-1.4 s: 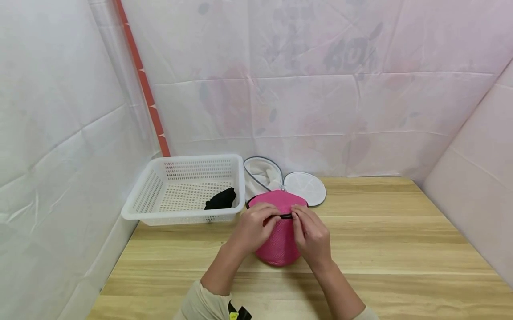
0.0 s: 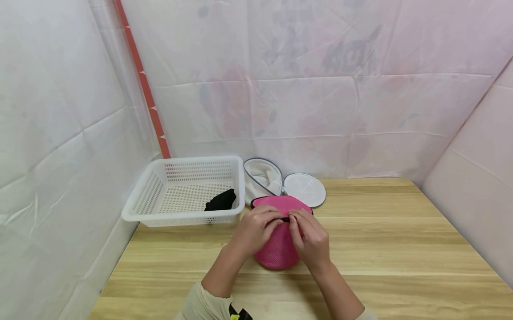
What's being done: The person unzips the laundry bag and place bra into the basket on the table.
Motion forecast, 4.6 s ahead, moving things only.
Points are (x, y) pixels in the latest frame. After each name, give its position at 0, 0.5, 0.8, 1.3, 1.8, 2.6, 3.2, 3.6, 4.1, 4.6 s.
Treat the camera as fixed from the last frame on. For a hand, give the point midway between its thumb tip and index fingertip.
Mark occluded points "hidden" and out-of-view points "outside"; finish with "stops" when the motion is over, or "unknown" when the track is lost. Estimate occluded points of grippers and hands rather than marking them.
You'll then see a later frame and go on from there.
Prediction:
right hand: (299, 218) (303, 216) (305, 215) (299, 220) (299, 219) (309, 213) (299, 219) (297, 220) (302, 218) (305, 215)

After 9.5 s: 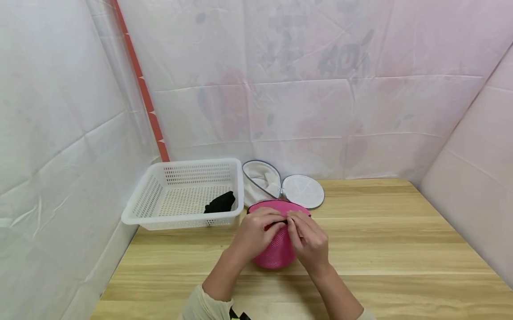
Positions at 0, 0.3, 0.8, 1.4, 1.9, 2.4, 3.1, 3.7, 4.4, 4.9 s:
left hand: (294, 224) (294, 226) (288, 222) (291, 224) (291, 225) (289, 224) (291, 229) (292, 230) (274, 225) (284, 238)
right hand: (299, 220) (303, 218) (302, 220) (294, 223) (295, 221) (301, 219) (312, 211) (309, 210) (318, 213) (332, 209)

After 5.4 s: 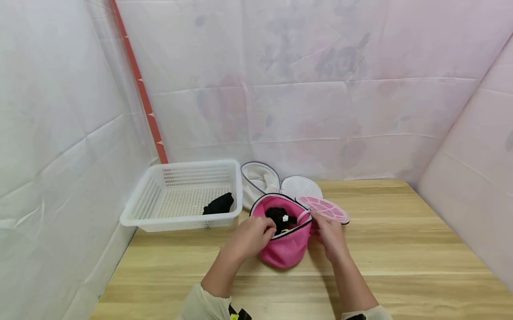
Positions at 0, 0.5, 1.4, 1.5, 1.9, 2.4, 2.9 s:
black bra with white tag: (279, 218) (284, 219) (285, 223) (285, 222) (285, 222) (285, 218) (239, 186)
left hand: (284, 233) (289, 222) (292, 232) (293, 231) (295, 234) (298, 227) (255, 187)
right hand: (319, 215) (317, 217) (311, 222) stops

